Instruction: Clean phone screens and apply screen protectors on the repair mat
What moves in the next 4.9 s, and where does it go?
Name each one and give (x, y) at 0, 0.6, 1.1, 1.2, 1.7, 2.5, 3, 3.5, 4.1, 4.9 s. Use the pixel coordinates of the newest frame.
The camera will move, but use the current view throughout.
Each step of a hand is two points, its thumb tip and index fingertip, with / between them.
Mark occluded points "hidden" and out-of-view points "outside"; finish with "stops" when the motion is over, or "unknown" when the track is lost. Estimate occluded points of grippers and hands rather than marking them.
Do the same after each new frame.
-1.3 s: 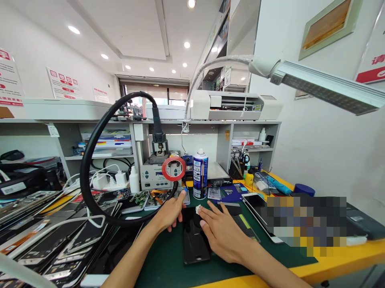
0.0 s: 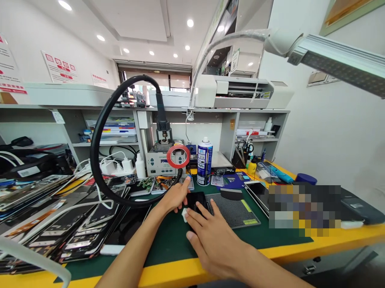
small white cleaning wipe: (185, 214) (192, 191) (202, 193) (202, 195) (209, 224) (189, 228) (206, 233) (205, 215) hidden hidden
right hand: (189, 234)/(182, 215) (193, 200)/(190, 191) (204, 202)/(200, 193) (206, 206)/(201, 196) (219, 248)/(206, 226) (194, 260)/(185, 231) (214, 263)/(201, 235) (209, 235)/(203, 216) unknown

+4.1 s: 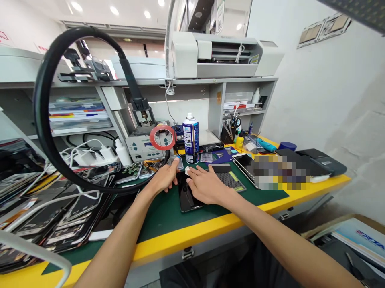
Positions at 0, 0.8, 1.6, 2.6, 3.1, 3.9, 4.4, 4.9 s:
black smartphone: (188, 192) (188, 192) (188, 192) (188, 192) (199, 191) (207, 184) (203, 190) (162, 212)
small white cleaning wipe: hidden hidden (178, 200) (208, 183) (223, 179) (227, 178) stops
left hand: (182, 158)/(181, 174) (180, 156)/(180, 170) (181, 158)/(180, 173) (186, 164)/(180, 174) (194, 167)/(179, 167) (203, 185)/(183, 175) (203, 187)/(185, 175) (166, 209)/(151, 189)

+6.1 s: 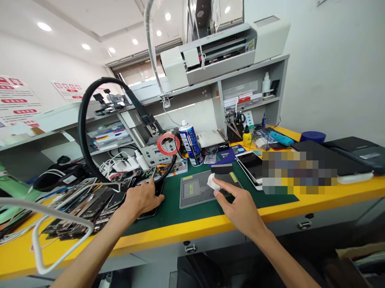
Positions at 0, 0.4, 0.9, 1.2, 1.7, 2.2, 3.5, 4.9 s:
small white cleaning wipe: (213, 182) (214, 181) (215, 183) (216, 184) (218, 185) (250, 147) (184, 173) (187, 194)
white-framed smartphone: (252, 167) (252, 167) (252, 167) (252, 167) (252, 167) (252, 167) (197, 190) (200, 191)
left hand: (161, 194)/(153, 185) (192, 163)/(194, 163) (202, 166)/(204, 166) (199, 167)/(200, 168) (199, 164)/(201, 166) (195, 164)/(197, 166) (178, 159)/(182, 159) (181, 161)/(184, 163)

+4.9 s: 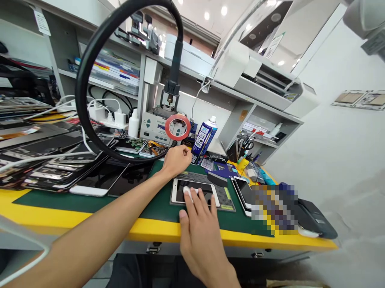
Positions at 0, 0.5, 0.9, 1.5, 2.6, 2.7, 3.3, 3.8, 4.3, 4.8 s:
small white cleaning wipe: (187, 191) (201, 193) (210, 190) (210, 188) (203, 181) (205, 185) (200, 186) (195, 181) (199, 185) (205, 188)
left hand: (189, 153)/(190, 156) (191, 157)/(192, 161) (194, 160)/(194, 164) (193, 160)/(194, 163) (194, 162)/(195, 164) (193, 162)/(195, 164) (195, 165)/(196, 167) (197, 164)/(192, 164) (194, 167)/(190, 164) (195, 192)/(195, 186)
right hand: (183, 213)/(183, 192) (197, 215)/(198, 194) (205, 210)/(206, 191) (207, 206)/(207, 188) (201, 198)/(201, 182) (203, 204)/(202, 186) (199, 206)/(198, 187) (194, 196)/(194, 181) (201, 199)/(196, 184) (205, 203)/(200, 185)

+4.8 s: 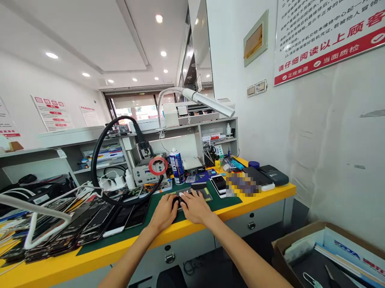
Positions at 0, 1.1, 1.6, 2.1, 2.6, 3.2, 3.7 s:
small white cleaning wipe: (182, 194) (183, 197) (183, 198) (182, 198) (173, 196) (190, 193) (181, 195)
right hand: (181, 203)/(180, 195) (184, 211)/(183, 200) (184, 211)/(183, 200) (182, 210)/(182, 199) (173, 209)/(175, 198) (188, 205)/(189, 193) (178, 205)/(179, 194)

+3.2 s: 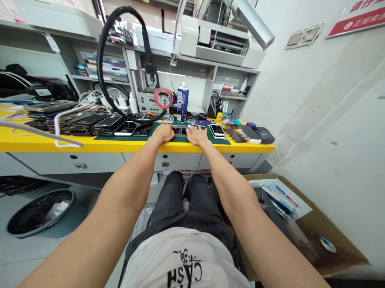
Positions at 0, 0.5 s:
small white cleaning wipe: (189, 126) (181, 126)
right hand: (186, 134)/(188, 128) (178, 131)/(180, 125)

